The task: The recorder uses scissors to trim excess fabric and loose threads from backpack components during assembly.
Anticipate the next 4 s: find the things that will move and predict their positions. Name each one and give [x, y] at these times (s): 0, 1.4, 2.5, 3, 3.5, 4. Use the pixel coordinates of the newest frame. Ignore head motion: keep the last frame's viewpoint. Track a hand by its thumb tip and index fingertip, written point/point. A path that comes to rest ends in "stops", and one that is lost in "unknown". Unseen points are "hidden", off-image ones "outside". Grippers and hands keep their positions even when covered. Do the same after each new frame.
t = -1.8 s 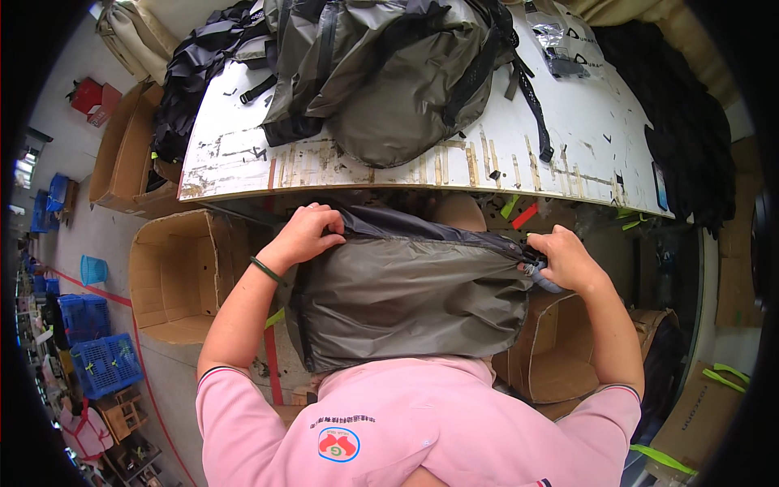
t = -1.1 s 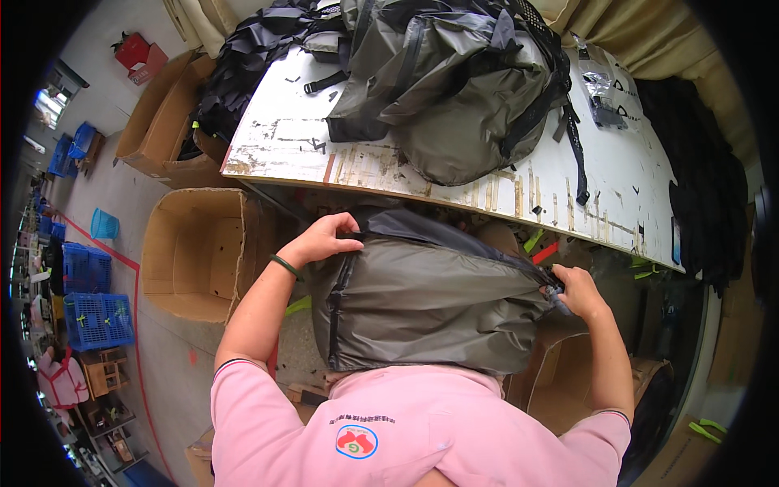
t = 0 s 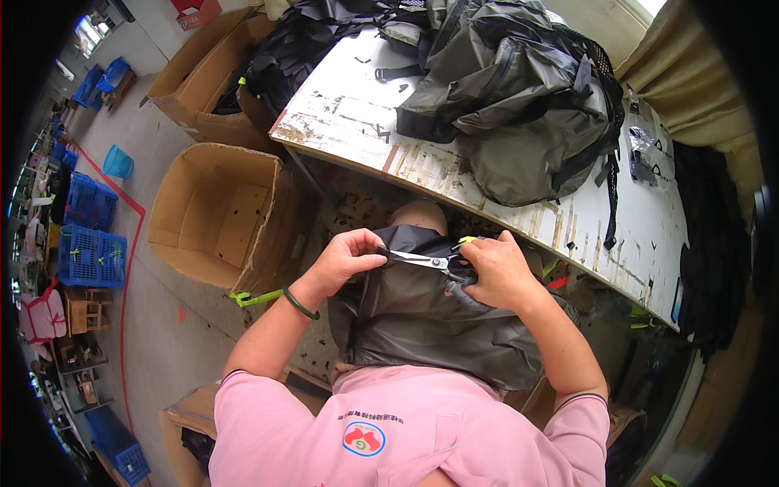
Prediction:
scissors with wrapped handles: [441, 263] [427, 264] [591, 148] [662, 98] [686, 380] [597, 362]
olive and black backpack panel: [426, 310] [426, 317] [246, 219] stops
olive and black backpack panel: [481, 83] [481, 83] [498, 85] [481, 62] [517, 300] [461, 306]
left hand: [383, 261]/[383, 251] [382, 266]/[384, 254] [397, 143]/[402, 102] [344, 45]/[334, 44] [298, 281]/[304, 277] [423, 311]/[432, 303]
right hand: [457, 291]/[471, 264] [445, 294]/[463, 269] [574, 128]/[583, 150] [624, 85]/[632, 89] [663, 374]/[670, 376] [579, 367]/[589, 365]

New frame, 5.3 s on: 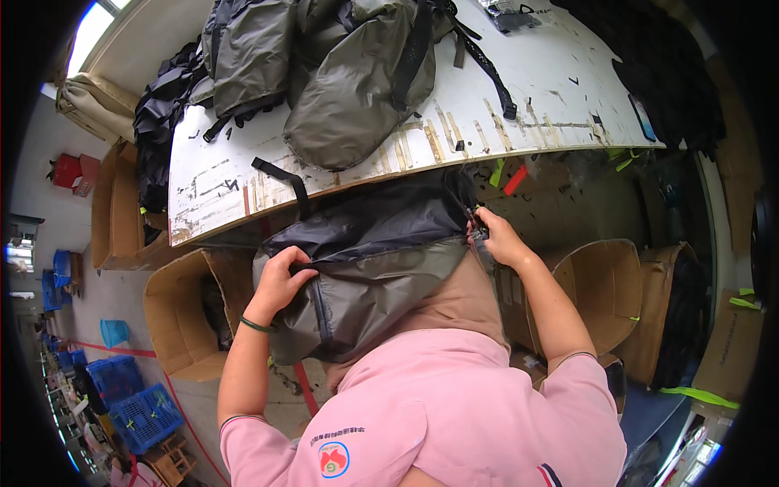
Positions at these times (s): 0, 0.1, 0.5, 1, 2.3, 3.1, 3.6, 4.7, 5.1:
scissors with wrapped handles: [475, 226] [484, 227] [497, 231] [376, 266] [355, 247] [379, 261] [382, 262] [464, 229] [460, 222]
olive and black backpack panel: [365, 268] [369, 266] [374, 275] [348, 296] [346, 299] [351, 303] [349, 305] [348, 282] [370, 273]
left hand: [315, 275]/[306, 265] [310, 276]/[300, 267] [317, 291]/[306, 278] [321, 300]/[313, 291] [338, 292]/[332, 283] [337, 293]/[333, 284] [338, 295]/[332, 285] [298, 297]/[289, 275] [371, 252]/[367, 239]
right hand: [472, 241]/[475, 228] [477, 244]/[480, 231] [490, 253]/[498, 237] [400, 291]/[408, 253] [359, 279]/[363, 254] [407, 273]/[404, 241] [408, 274]/[415, 248] [460, 251]/[463, 229] [458, 231]/[459, 218]

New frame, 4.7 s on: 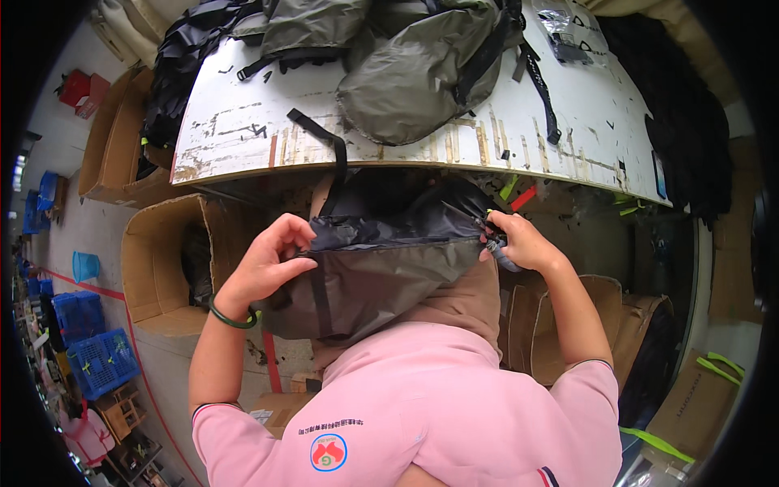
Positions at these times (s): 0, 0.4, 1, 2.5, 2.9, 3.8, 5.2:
scissors with wrapped handles: [492, 235] [487, 227] [506, 256] [551, 241] [548, 225] [488, 236] [519, 251]
olive and black backpack panel: [371, 262] [391, 257] [375, 251] [444, 11] [414, 273] [386, 268] [384, 265]
left hand: [314, 267]/[311, 241] [401, 236]/[399, 222] [467, 267]/[468, 261] unknown
right hand: [483, 255]/[491, 235] [483, 235]/[486, 223] [509, 280]/[528, 261] [491, 247]/[516, 234] [539, 245]/[553, 229] [481, 245]/[488, 236] [514, 256]/[521, 248]

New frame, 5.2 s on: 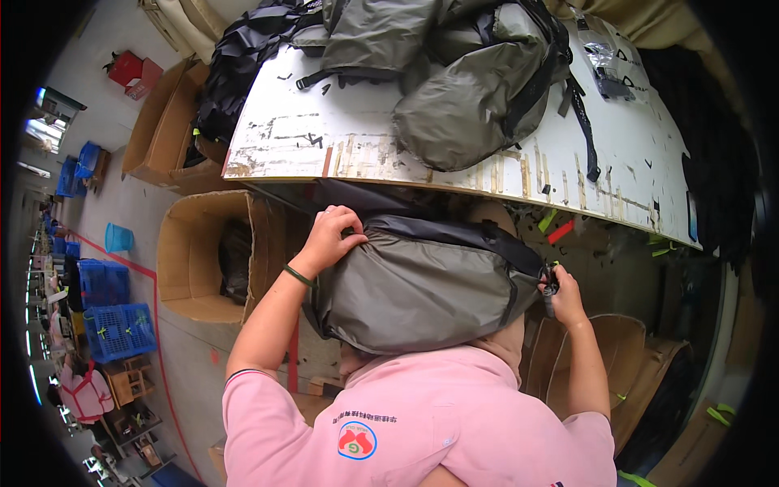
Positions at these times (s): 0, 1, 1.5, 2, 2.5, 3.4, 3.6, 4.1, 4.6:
scissors with wrapped handles: [549, 282] [539, 276] [541, 272] [436, 269] [427, 272] [528, 268] [525, 276] [555, 291] [549, 295]
olive and black backpack panel: [420, 282] [423, 288] [422, 289] [411, 302] [412, 304] [418, 290] [419, 295] [424, 300] [423, 305]
left hand: [364, 241]/[358, 230] [368, 269]/[372, 260] [367, 267]/[362, 261] [384, 289]/[380, 284] [383, 294]/[381, 289] [445, 258]/[444, 246] [486, 269]/[480, 252] [495, 285]/[495, 279] [500, 304]/[502, 296]
right hand: [544, 287]/[551, 280] [546, 283]/[542, 273] [548, 279]/[545, 270] [450, 295]/[468, 263] [445, 295]/[460, 266] [521, 277]/[528, 267] [524, 282]/[527, 272] [544, 298]/[551, 292] [565, 308]/[571, 292]

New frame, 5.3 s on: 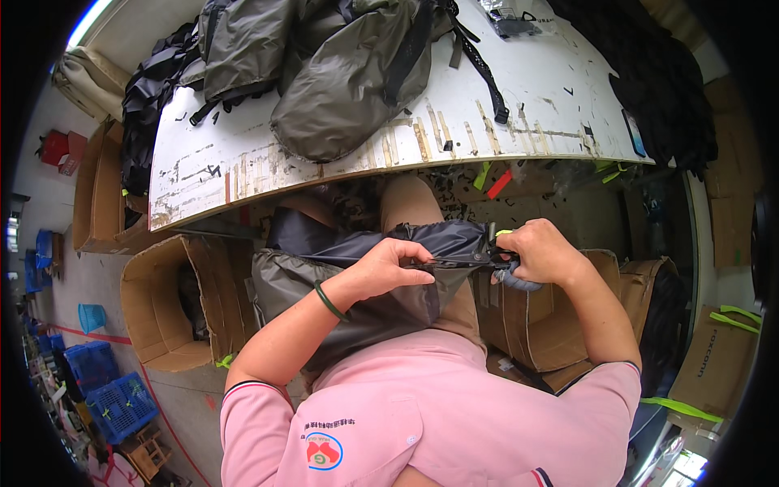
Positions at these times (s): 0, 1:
scissors with wrapped handles: [484, 261] [440, 67]
olive and black backpack panel: [363, 298] [171, 311]
left hand: [432, 281]/[434, 271] [127, 291]/[127, 290]
right hand: [512, 264]/[515, 256] [421, 75]/[439, 73]

